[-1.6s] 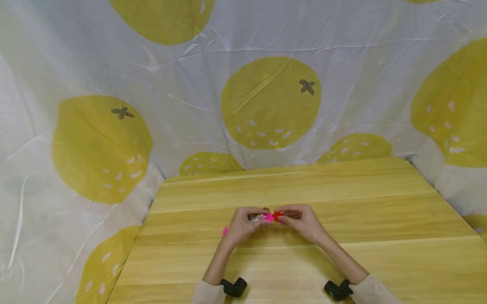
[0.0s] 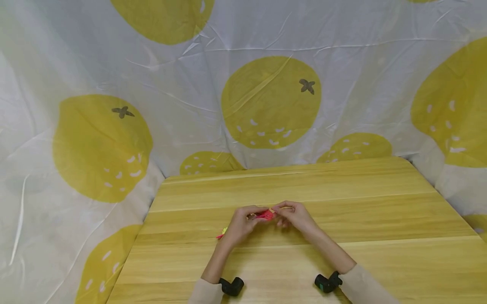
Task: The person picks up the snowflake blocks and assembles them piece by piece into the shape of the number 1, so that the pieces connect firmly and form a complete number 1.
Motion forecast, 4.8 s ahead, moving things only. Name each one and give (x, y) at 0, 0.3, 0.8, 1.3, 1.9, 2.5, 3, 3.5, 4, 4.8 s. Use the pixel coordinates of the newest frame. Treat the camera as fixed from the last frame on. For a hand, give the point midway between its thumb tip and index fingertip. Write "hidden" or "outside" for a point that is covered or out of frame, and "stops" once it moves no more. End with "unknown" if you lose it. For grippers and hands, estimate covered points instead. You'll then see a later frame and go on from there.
multicolored snowflake block chain: (259, 216) (258, 216) (256, 217) (255, 218) (256, 219) (260, 216) (264, 226) (268, 226) (279, 227) (282, 219)
brown snowflake block: hidden hidden hidden (273, 213) (273, 216) (278, 215) (290, 211) (280, 195) (279, 193) (277, 189)
left hand: (263, 216) (263, 215) (261, 217) (261, 219) (264, 220) (268, 218) (264, 221) (267, 216) (273, 212) (275, 203)
right hand: (268, 211) (267, 212) (263, 217) (269, 215) (269, 218) (275, 214) (288, 210) (277, 216) (276, 216) (278, 208)

